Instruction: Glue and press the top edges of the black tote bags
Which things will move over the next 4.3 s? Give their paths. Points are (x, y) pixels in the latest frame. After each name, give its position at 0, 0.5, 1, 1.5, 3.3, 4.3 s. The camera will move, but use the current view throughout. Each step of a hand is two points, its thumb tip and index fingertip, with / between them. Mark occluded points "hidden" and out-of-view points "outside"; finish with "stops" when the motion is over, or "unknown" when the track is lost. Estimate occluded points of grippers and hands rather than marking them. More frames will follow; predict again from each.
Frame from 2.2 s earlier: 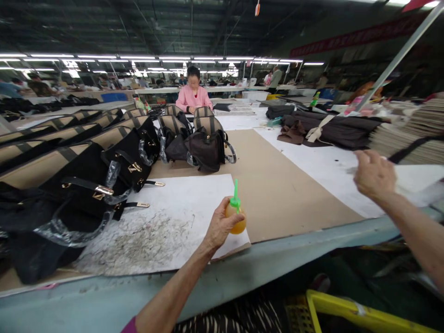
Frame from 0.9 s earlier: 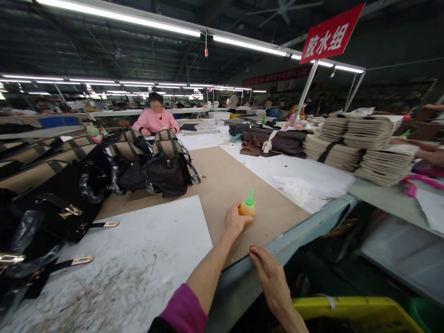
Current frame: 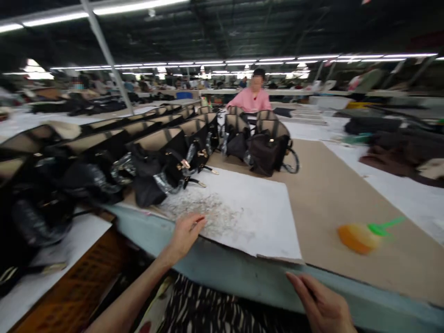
left hand: (205, 221)/(206, 221) (188, 207)/(186, 215) (186, 206)/(185, 211) (187, 205)/(187, 212) outside outside
right hand: (289, 279)/(294, 295) (203, 261)/(207, 243) (181, 248)/(183, 219) (181, 241)/(184, 218) (181, 237)/(178, 213) (181, 236)/(177, 214)

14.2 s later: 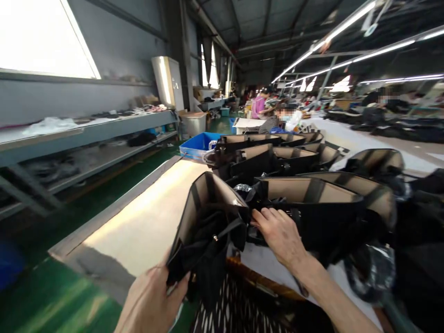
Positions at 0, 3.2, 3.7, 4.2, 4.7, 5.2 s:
black tote bag with wrapped handles: (208, 236) (242, 258) (241, 252) (241, 245) (238, 241) (242, 248)
right hand: (257, 218)/(253, 214) (268, 240)/(260, 219) (265, 234)/(264, 214) (270, 233)/(266, 214) (273, 230)/(269, 213) (276, 237)/(275, 222)

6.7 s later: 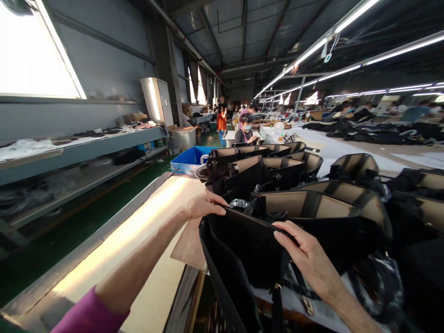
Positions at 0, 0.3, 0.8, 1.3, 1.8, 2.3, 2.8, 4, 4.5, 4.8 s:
black tote bag with wrapped handles: (243, 264) (243, 262) (243, 265) (241, 263) (238, 263) (238, 266) (240, 271) (224, 280) (243, 281) (228, 282)
left hand: (226, 214)/(230, 212) (226, 212)/(229, 209) (228, 209)/(229, 211) (227, 210)/(229, 213) (225, 210)/(228, 212) (223, 208)/(226, 210) (223, 207)/(226, 208) (241, 220)/(245, 221) (224, 316)/(207, 233) unknown
right hand: (277, 232)/(270, 228) (277, 232)/(271, 228) (278, 231)/(271, 227) (260, 221)/(260, 228) (239, 213)/(240, 218) (242, 215)/(244, 222) (275, 239)/(272, 239) (257, 254)/(260, 261) (242, 219)/(234, 209) (234, 217)/(225, 219)

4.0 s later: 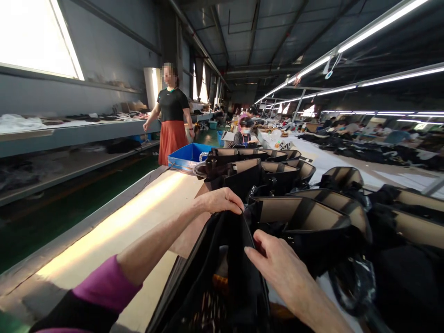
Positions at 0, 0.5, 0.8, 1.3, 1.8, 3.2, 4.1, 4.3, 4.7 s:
black tote bag with wrapped handles: (222, 268) (239, 271) (225, 270) (211, 272) (226, 264) (210, 261) (212, 265) (216, 267) (215, 267)
left hand: (242, 216)/(245, 216) (226, 296)/(212, 223) unknown
right hand: (254, 247)/(257, 253) (241, 215)/(234, 205) (234, 213)/(226, 214) (256, 231)/(249, 235) (262, 229)/(259, 227) (232, 218)/(232, 226) (233, 218)/(236, 225) (233, 218)/(235, 225) (258, 239)/(266, 220)

